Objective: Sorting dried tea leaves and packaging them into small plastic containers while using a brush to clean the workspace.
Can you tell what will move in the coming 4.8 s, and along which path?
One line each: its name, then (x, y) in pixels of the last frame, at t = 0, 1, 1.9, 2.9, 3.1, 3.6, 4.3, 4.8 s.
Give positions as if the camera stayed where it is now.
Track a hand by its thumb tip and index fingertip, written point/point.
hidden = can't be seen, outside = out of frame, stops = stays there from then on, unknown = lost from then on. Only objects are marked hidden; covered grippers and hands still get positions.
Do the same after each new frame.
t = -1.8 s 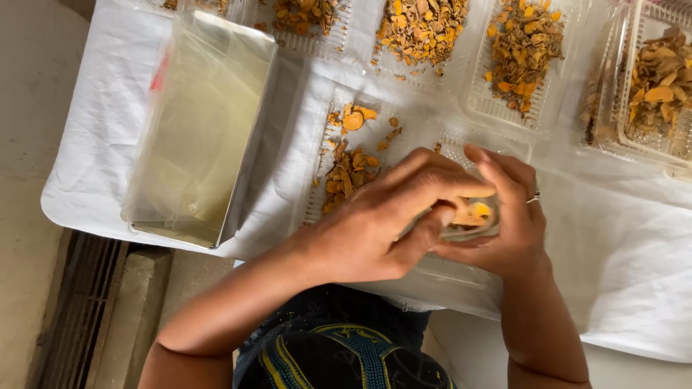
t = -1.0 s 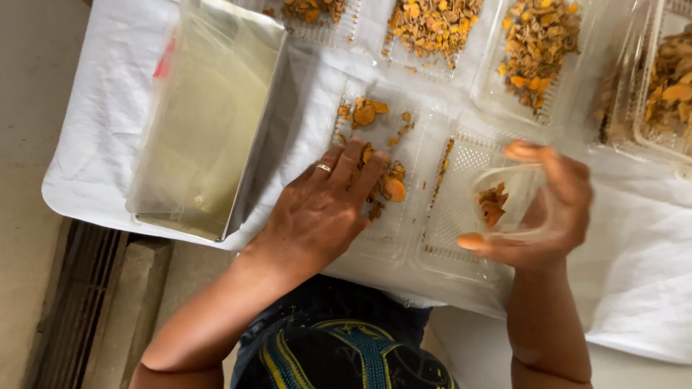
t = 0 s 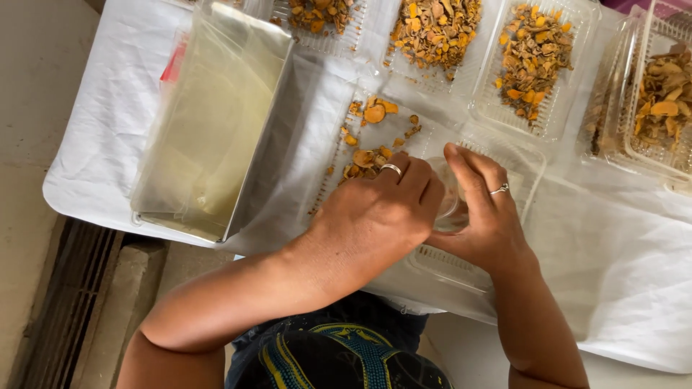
small clear plastic bag: (449, 197) (503, 222) (481, 203) (471, 203) (491, 201) (491, 199) (480, 200) (487, 194)
left hand: (402, 183)/(416, 187) (380, 144)/(390, 111) (387, 218)/(399, 153) (433, 220)/(453, 184) (470, 215)/(501, 198) (387, 214)/(407, 164) (384, 191)/(398, 187) (460, 208)/(485, 204)
right hand: (408, 215)/(452, 153) (460, 262)/(544, 176) (440, 250)/(515, 160) (431, 244)/(499, 159) (446, 218)/(496, 162) (446, 248)/(533, 154) (436, 246)/(513, 156) (430, 218)/(500, 156)

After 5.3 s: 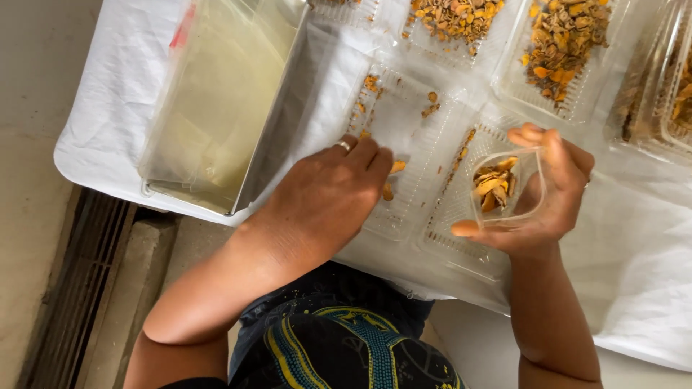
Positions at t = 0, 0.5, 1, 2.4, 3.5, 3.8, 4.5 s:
small clear plastic bag: (505, 186) (498, 184) (490, 186) (508, 191) (516, 180) (514, 182) (505, 184)
left hand: (361, 177)/(378, 166) (385, 172)/(388, 161) (389, 182)/(397, 175) (489, 164)/(508, 129) (378, 145)/(384, 109) (380, 130)/(392, 96) (388, 129)/(372, 64)
right hand: (452, 235)/(556, 139) (450, 232)/(546, 137) (444, 233)/(532, 140) (458, 245)/(543, 143) (472, 230)/(562, 136) (470, 232)/(560, 137) (464, 232)/(549, 140)

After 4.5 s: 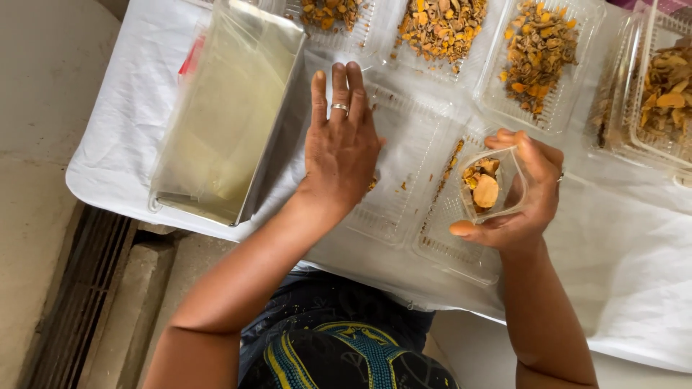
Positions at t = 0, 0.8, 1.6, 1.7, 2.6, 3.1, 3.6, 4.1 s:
small clear plastic bag: (489, 185) (485, 188) (484, 186) (485, 184) (474, 187) (502, 183) (481, 197) (465, 193)
left hand: (380, 141)/(363, 82) (390, 153)/(368, 103) (399, 144)/(379, 97) (405, 139)/(382, 92) (359, 191)/(376, 160) (360, 187)/(367, 195) (431, 197)/(475, 183) (342, 193)/(351, 162)
right hand: (454, 233)/(525, 143) (448, 236)/(517, 146) (448, 233)/(516, 140) (449, 233)/(520, 139) (439, 232)/(499, 144) (462, 227)/(548, 140) (426, 225)/(491, 154) (428, 242)/(492, 151)

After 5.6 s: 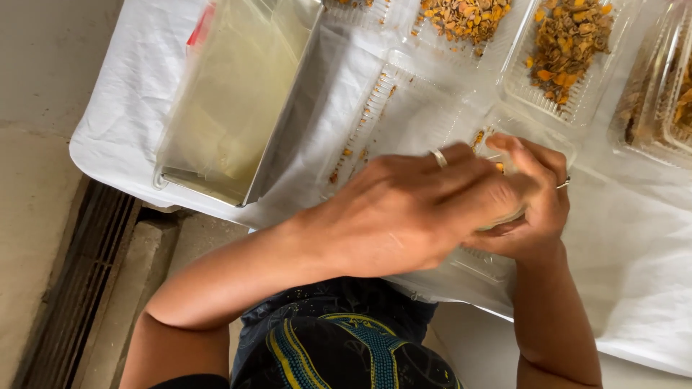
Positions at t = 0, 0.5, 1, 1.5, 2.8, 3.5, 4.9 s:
small clear plastic bag: (502, 194) (484, 188) (488, 188) (501, 197) (523, 236) (498, 183) (388, 156)
clear plastic clamshell container: (448, 168) (448, 168) (448, 168) (448, 168) (448, 168) (448, 168) (420, 202)
left hand: (454, 185)/(519, 194) (391, 182)/(393, 191) (460, 191)/(477, 192) (474, 220)/(490, 185) (535, 234)/(489, 226) (363, 159)/(340, 145) (321, 229)/(340, 195)
right hand: (451, 235)/(518, 146) (441, 235)/(515, 144) (444, 231)/(510, 142) (450, 265)/(565, 173) (549, 234)/(544, 218) (572, 140)/(580, 121) (507, 230)/(553, 188)

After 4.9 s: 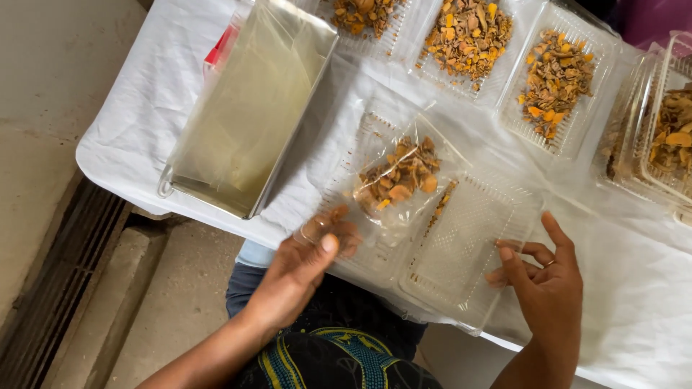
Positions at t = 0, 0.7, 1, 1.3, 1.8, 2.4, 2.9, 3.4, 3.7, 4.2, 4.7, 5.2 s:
small clear plastic bag: (398, 176) (394, 176) (390, 169) (374, 146) (200, 17) (4, 2) outside outside outside outside outside outside
clear plastic clamshell container: (424, 221) (421, 232) (438, 230) (427, 210) (306, 91) (132, 34) outside outside outside outside outside outside
clear clamshell with fine dried pieces: (514, 62) (514, 62) (514, 62) (514, 62) (514, 66) (464, 162) (443, 197) stops
clear clamshell with large dried slices: (335, 15) (335, 15) (335, 15) (335, 15) (335, 15) (335, 15) (335, 15) outside outside (491, 30) (503, 43) (503, 43)
left hand: (332, 242)/(348, 211) (368, 260)/(376, 239) (364, 253)/(368, 239) (352, 247)/(346, 236) (239, 148)/(251, 108) (22, 42)/(81, 2) outside/(21, 5) outside/(6, 27) outside outside outside outside
right hand: (505, 253)/(548, 215) (516, 281)/(555, 241) (604, 308)/(586, 241) (588, 276)/(566, 218) (465, 132)/(485, 88) (421, 253)/(429, 211) (469, 181)/(465, 140) (436, 57)/(429, 35) (526, 103)/(519, 79) (545, 122)/(559, 109) (561, 115)/(578, 103) (548, 72)/(554, 61)

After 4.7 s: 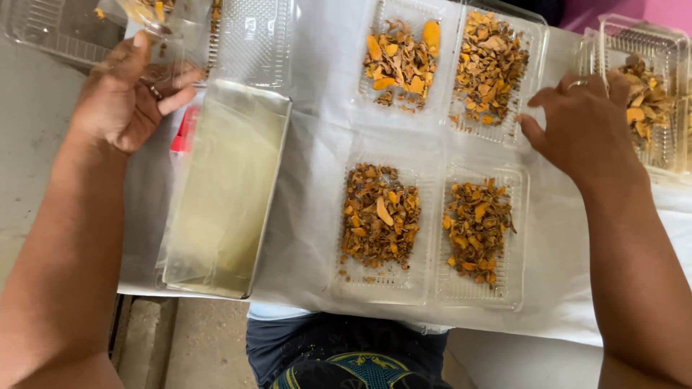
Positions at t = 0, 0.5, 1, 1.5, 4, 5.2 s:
small clear plastic bag: (146, 13) (165, 7) (173, 11) (188, 7) hidden hidden
clear plastic clamshell container: (168, 32) (195, 33) (220, 36) (237, 35) (299, 75) (299, 75)
left hand: (141, 35)/(160, 32) (178, 55)/(188, 68) (180, 62)/(176, 75) (177, 55)/(179, 78) (192, 167)/(186, 156) (155, 246)/(148, 229)
right hand: (520, 119)/(533, 103) (498, 83)/(501, 69) (516, 90)/(520, 75) (502, 69)/(501, 60) (613, 255)/(619, 226) (509, 258)/(532, 206)

